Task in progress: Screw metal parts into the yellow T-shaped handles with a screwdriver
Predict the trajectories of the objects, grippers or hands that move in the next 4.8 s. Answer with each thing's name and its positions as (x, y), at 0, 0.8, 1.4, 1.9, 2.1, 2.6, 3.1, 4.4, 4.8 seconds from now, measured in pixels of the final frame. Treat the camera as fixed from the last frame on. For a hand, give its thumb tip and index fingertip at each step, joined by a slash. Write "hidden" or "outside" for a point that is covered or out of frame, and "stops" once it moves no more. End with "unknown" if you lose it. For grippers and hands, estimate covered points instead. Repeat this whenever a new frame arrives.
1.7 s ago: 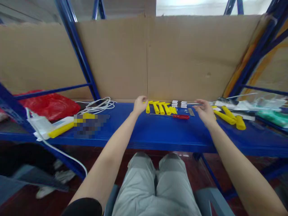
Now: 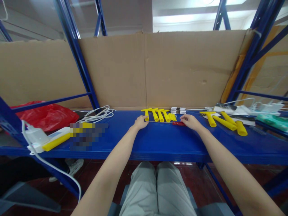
yellow T-shaped handle: (210, 118) (210, 118) (209, 117) (161, 114) (161, 122) (159, 124) (155, 129) (145, 127) (141, 126)
left hand: (148, 121)/(148, 117) (148, 121)/(148, 115) (148, 118)/(150, 114) (152, 113)/(149, 108) (150, 114)/(148, 111) (147, 115)/(148, 113) (148, 116)/(151, 114) (153, 119)/(153, 118) (146, 117)/(147, 117)
right hand: (182, 119)/(179, 120) (191, 115)/(190, 115) (202, 115)/(208, 112) (169, 122)/(165, 113) (165, 128)/(160, 120) (159, 137)/(159, 126) (159, 112)/(159, 113) (171, 114)/(169, 114) (171, 125)/(173, 124)

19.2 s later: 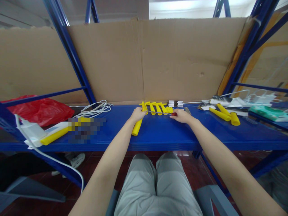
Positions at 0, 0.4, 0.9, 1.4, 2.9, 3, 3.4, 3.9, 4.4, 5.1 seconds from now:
right hand: (170, 116)/(173, 116) (171, 116)/(173, 116) (171, 116)/(173, 116) (171, 115)/(173, 116) (173, 115)/(174, 114) (173, 116)/(174, 115) (172, 117)/(172, 117) (170, 116)/(171, 115) (166, 115)/(165, 113) (151, 112)/(152, 112)

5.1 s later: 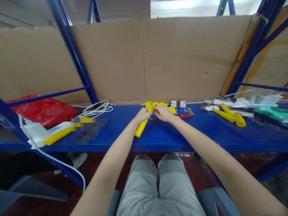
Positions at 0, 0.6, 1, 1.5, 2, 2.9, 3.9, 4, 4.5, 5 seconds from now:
yellow T-shaped handle: (144, 122) (144, 123) (144, 123) (145, 123) (144, 123) (144, 123) (151, 120) (158, 118) (161, 113) (164, 108)
thin metal blade: (153, 106) (155, 108) (156, 108) (157, 110) (175, 105) hidden hidden hidden hidden hidden
left hand: (151, 114)/(151, 116) (152, 114)/(151, 117) (152, 115)/(153, 117) (153, 116)/(153, 119) (152, 115)/(151, 118) (152, 115)/(152, 118) (159, 112)/(159, 113) (164, 111)/(165, 111) unknown
right hand: (154, 112)/(154, 112) (156, 111)/(155, 113) (156, 112)/(156, 114) (158, 115)/(157, 115) (175, 106)/(174, 107) (187, 110)/(186, 110) (189, 110)/(186, 110) (189, 110)/(186, 110) (190, 110)/(186, 110) (183, 110)/(180, 113)

